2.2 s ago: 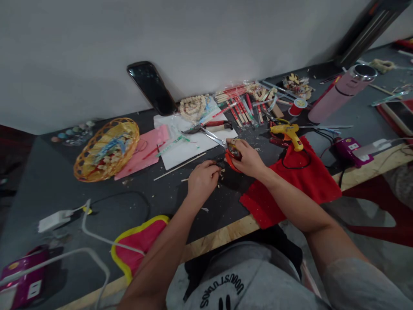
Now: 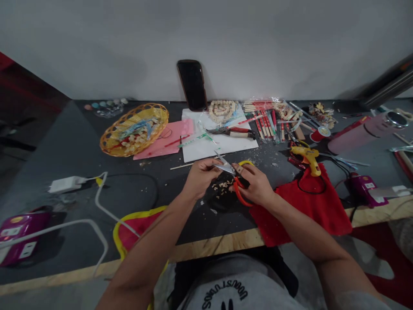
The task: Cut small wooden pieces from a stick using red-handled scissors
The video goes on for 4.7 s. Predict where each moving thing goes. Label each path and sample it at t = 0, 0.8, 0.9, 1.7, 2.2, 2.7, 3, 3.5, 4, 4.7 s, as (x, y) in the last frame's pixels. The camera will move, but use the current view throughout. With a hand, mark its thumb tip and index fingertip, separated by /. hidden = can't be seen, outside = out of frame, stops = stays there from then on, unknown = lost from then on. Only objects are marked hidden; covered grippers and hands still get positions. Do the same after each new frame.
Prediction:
left hand: (224, 171)/(224, 167) (225, 173)/(225, 168) (225, 172)/(226, 167) (227, 172)/(225, 171) (227, 175)/(224, 173) (228, 171)/(226, 169) (228, 170)/(227, 167) (226, 174)/(226, 171) (227, 180)/(223, 175) (227, 180)/(221, 177)

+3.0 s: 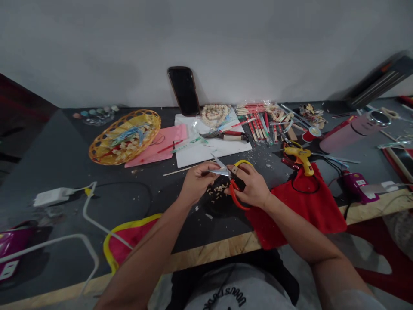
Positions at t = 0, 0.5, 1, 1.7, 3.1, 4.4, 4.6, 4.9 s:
scissors with red and yellow handles: (231, 176) (230, 177) (228, 180) (229, 181) (240, 167) (233, 177) stops
left hand: (222, 174)/(221, 171) (220, 178)/(220, 175) (221, 184)/(217, 179) (221, 184)/(214, 181) (217, 165)/(216, 169) (221, 172)/(219, 170) stops
right hand: (226, 190)/(227, 166) (226, 190)/(226, 168) (225, 192)/(223, 171) (223, 194)/(223, 172) (236, 179)/(239, 157) (227, 189)/(227, 166) stops

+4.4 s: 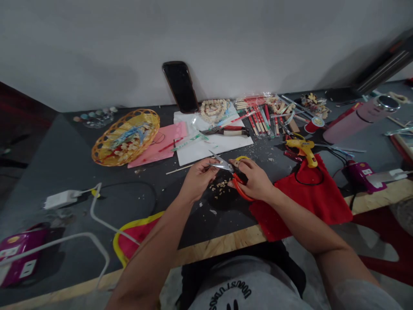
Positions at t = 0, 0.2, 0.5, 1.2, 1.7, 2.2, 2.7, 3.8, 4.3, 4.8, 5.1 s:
scissors with red and yellow handles: (234, 172) (234, 173) (233, 174) (235, 169) (233, 171) (233, 171) (233, 171) (247, 161) (250, 157) stops
short wooden stick: (209, 167) (209, 168) (209, 168) (209, 162) (210, 166) (211, 167) (211, 167) (209, 159) (224, 172) (227, 175) (217, 167)
left hand: (222, 168)/(221, 166) (222, 168)/(221, 168) (221, 169)/(220, 168) (216, 163)/(218, 165) (222, 167)/(221, 165) (222, 166)/(221, 165) (221, 166)/(222, 165) (212, 159)/(214, 162) (225, 171)/(227, 170) (228, 173)/(231, 173) (219, 167)/(221, 165)
right hand: (229, 184)/(228, 162) (228, 186)/(227, 164) (227, 186)/(227, 164) (231, 182)/(232, 161) (229, 183)/(229, 162) (228, 184)/(228, 162) (229, 183)/(229, 162) (245, 171)/(248, 150) (244, 165)/(242, 167) (235, 175)/(234, 177) (236, 176)/(232, 180)

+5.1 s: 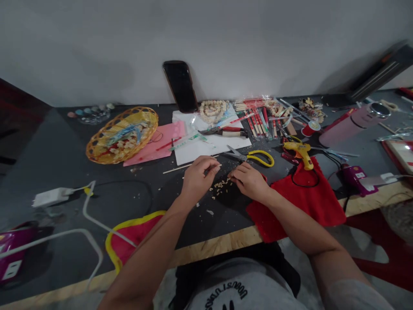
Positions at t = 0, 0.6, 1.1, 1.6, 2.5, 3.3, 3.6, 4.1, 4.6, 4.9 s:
scissors with red and yellow handles: (248, 158) (248, 158) (248, 158) (248, 158) (246, 159) (238, 168) (234, 172) stops
short wooden stick: (215, 167) (215, 164) (215, 165) (215, 165) (204, 171) (198, 167) stops
left hand: (217, 167)/(219, 166) (214, 165)/(217, 164) (214, 165)/(217, 164) (217, 165)/(218, 165) (228, 170)/(224, 170) (219, 163)/(217, 166) (218, 169)/(215, 166) stops
right hand: (234, 177)/(230, 181) (236, 178)/(232, 180) (232, 179)/(231, 178) (230, 178)/(228, 181) (242, 169)/(241, 161) unknown

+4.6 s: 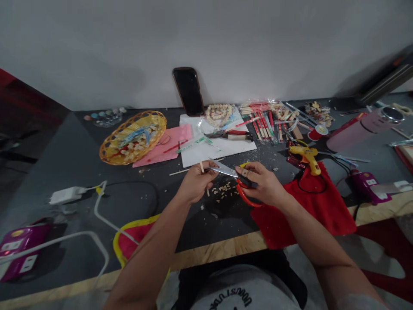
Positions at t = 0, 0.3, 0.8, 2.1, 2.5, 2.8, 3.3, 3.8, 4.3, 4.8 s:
scissors with red and yellow handles: (239, 177) (237, 176) (238, 174) (239, 175) (239, 176) (239, 175) (245, 166) (236, 174) (235, 176) (234, 176)
short wooden stick: (203, 170) (205, 171) (203, 170) (211, 169) (212, 169) (212, 168) (215, 165) (213, 170) stops
right hand: (242, 186)/(235, 169) (240, 187)/(234, 169) (241, 182)/(236, 166) (241, 185)/(235, 166) (240, 187)/(235, 168) (239, 185)/(235, 168) (244, 179)/(243, 160) (238, 186)/(234, 167) (235, 188)/(231, 168) (235, 187)/(231, 168)

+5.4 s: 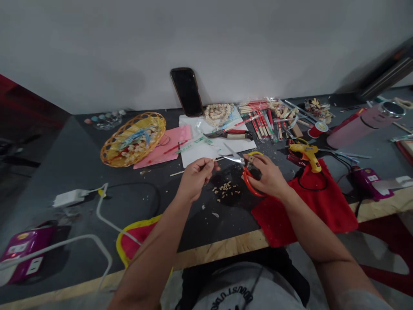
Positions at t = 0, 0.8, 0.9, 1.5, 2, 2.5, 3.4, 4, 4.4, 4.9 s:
short wooden stick: (210, 163) (213, 162) (214, 162) (213, 162) (214, 162) (214, 163) (222, 170) (227, 176) stops
left hand: (218, 163)/(218, 167) (219, 163)/(218, 164) (219, 163)/(218, 164) (219, 163)/(218, 164) (219, 164)/(218, 164) (220, 164)/(219, 165) (226, 171)/(226, 170) (233, 176)/(233, 177) (234, 177)/(233, 180) (232, 177)/(232, 182)
right hand: (246, 174)/(243, 156) (245, 177)/(242, 178) (240, 184)/(237, 186) (239, 185)/(235, 188) (237, 183)/(227, 183) (231, 184)/(224, 183) (236, 173)/(233, 177) (236, 175)/(237, 173) stops

